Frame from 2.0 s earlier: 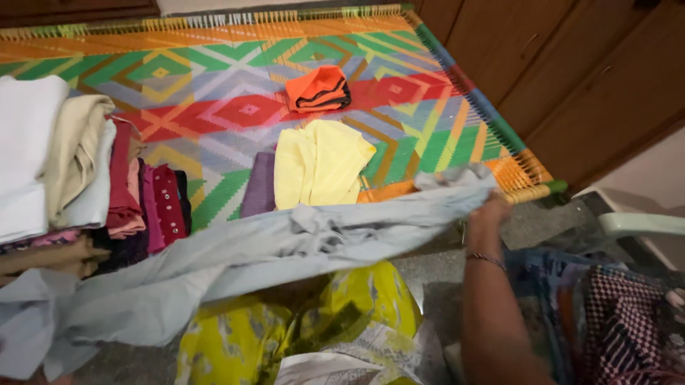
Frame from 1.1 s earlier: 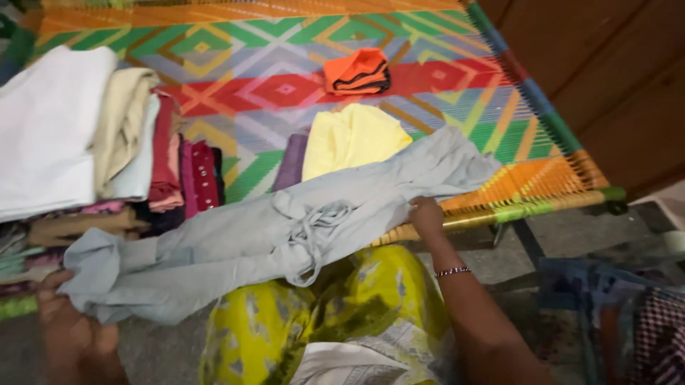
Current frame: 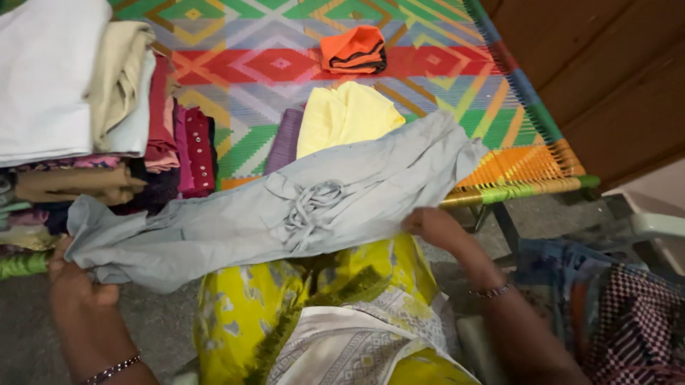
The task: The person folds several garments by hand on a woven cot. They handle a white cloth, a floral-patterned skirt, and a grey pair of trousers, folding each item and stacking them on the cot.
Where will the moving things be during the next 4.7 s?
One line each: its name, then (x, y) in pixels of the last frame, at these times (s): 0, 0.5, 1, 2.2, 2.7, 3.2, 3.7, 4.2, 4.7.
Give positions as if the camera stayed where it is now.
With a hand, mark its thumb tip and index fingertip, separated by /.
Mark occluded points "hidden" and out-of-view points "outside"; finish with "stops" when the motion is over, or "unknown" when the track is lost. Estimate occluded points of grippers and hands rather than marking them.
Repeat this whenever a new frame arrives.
light grey buttoned garment: (289, 209) (303, 208) (310, 208) (311, 199) (317, 205) (308, 197) (305, 197) (271, 221) (338, 202)
left hand: (80, 244)/(70, 234) (101, 265)/(88, 246) (101, 263)/(82, 251) (106, 268)/(84, 251) (117, 267)/(91, 248) (112, 278)/(98, 257) (93, 265)/(71, 240) (13, 287)/outside (309, 261)/(302, 238)
right hand: (411, 231)/(405, 227) (365, 225)/(367, 220) (355, 231)/(349, 221) (364, 238)/(358, 229) (388, 234)/(379, 217) (346, 168)/(338, 144) (320, 233)/(301, 204) (330, 219)/(318, 201) (334, 238)/(317, 215)

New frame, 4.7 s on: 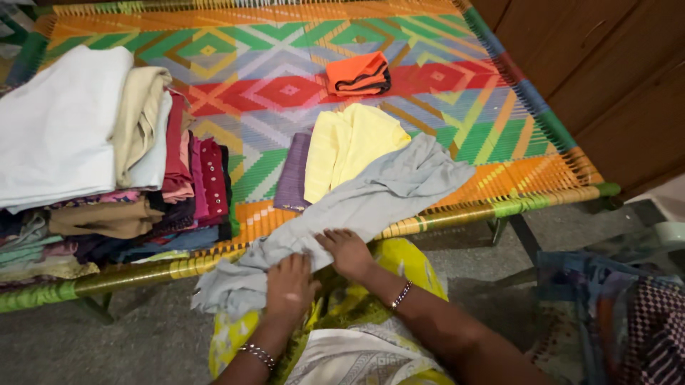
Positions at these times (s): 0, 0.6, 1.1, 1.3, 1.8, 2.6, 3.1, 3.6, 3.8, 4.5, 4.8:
light grey buttoned garment: (337, 219) (332, 207) (311, 146) (336, 168) (376, 152) (370, 209) (328, 212) (380, 206) (398, 206) (404, 200) (401, 207)
left hand: (310, 279)/(302, 256) (262, 215)/(276, 195) (115, 117)/(130, 71) (126, 100)/(142, 61) (275, 158)/(295, 137) (233, 224)/(214, 191) (117, 189)/(94, 182) (248, 167)/(227, 157) (373, 201)/(367, 177) (336, 253)/(319, 215) (338, 250)/(330, 212)
right hand: (335, 255)/(318, 233) (354, 226)/(353, 203) (462, 150)/(454, 132) (457, 194)/(453, 173) (500, 175)/(493, 164) (461, 220)/(465, 199) (342, 260)/(335, 227) (333, 268)/(331, 224) (343, 236)/(344, 214) (471, 188)/(473, 191) (458, 200)/(484, 196)

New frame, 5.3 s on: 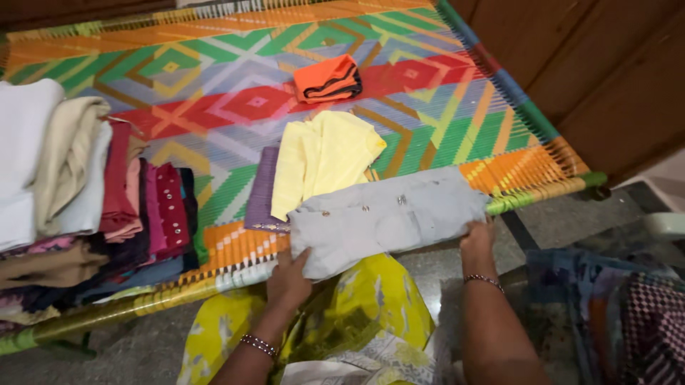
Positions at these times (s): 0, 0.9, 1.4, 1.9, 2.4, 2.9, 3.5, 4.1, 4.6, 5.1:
light grey buttoned garment: (385, 219) (349, 227) (343, 224) (338, 228) (342, 228) (343, 224) (344, 231) (343, 225) (265, 233) (261, 236)
left hand: (303, 278)/(307, 249) (256, 225)/(249, 231) (290, 279)/(262, 241) (245, 272)/(242, 234) (256, 280)/(246, 246) (243, 265)/(241, 261) (259, 246)/(252, 259) (253, 237)/(256, 236) (151, 230)/(153, 221) (158, 226)/(156, 211)
right hand: (468, 215)/(486, 195) (447, 212)/(452, 203) (409, 201)/(428, 179) (421, 192)/(430, 167) (433, 225)/(429, 207) (431, 221)/(436, 199) (370, 238)/(378, 216) (374, 233)/(377, 216) (316, 277)/(308, 250) (297, 288)/(303, 239)

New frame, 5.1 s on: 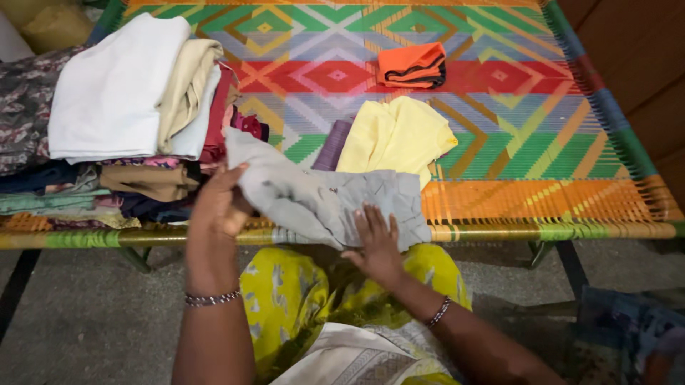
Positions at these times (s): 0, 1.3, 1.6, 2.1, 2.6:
light grey buttoned garment: (326, 198) (381, 150) (372, 173) (349, 204) (374, 205)
left hand: (245, 165)/(244, 152) (258, 101)/(259, 84) (273, 138)/(283, 131) (243, 202)/(245, 187) (292, 183)/(291, 158)
right hand: (344, 255)/(362, 210) (505, 184)/(505, 169) (470, 222)/(461, 202) (448, 227)/(435, 214) (376, 241)/(369, 224)

